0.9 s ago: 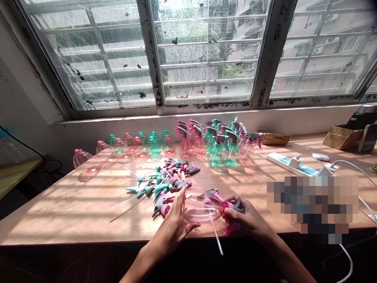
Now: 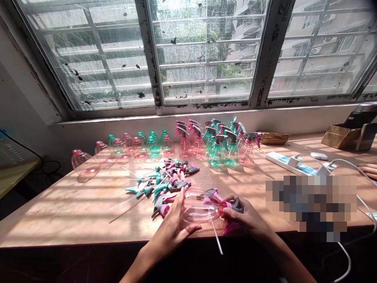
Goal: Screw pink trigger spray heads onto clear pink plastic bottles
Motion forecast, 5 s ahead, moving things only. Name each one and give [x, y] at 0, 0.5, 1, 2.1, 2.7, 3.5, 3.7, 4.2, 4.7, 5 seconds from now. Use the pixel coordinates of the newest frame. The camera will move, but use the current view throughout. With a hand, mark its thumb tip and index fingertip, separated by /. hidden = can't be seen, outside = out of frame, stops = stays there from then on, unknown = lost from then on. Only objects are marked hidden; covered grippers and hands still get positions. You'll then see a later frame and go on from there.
left hand: [198, 225]/[186, 187] [197, 224]/[184, 188] [196, 222]/[185, 188] [198, 225]/[185, 188] [198, 226]/[186, 189] [194, 217]/[186, 187] [197, 226]/[185, 189] [195, 222]/[186, 189] [193, 220]/[185, 189] [197, 225]/[182, 186]

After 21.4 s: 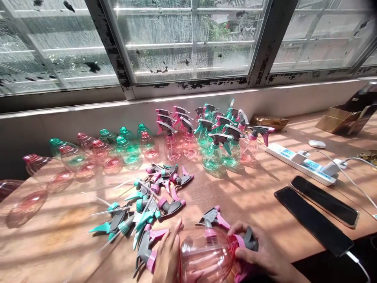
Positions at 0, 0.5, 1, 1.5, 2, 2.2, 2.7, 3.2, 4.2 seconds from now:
pink and grey trigger spray head: [245, 247] [245, 243] [249, 245] [248, 253] [247, 251] [248, 254] [248, 254] [248, 254] [246, 250]
right hand: [235, 254]/[231, 241] [237, 249]/[232, 239] [238, 249]/[233, 238] [238, 260]/[233, 241] [237, 257]/[233, 239] [239, 263]/[233, 244] [238, 261]/[233, 241] [238, 262]/[233, 243] [236, 258]/[231, 240]

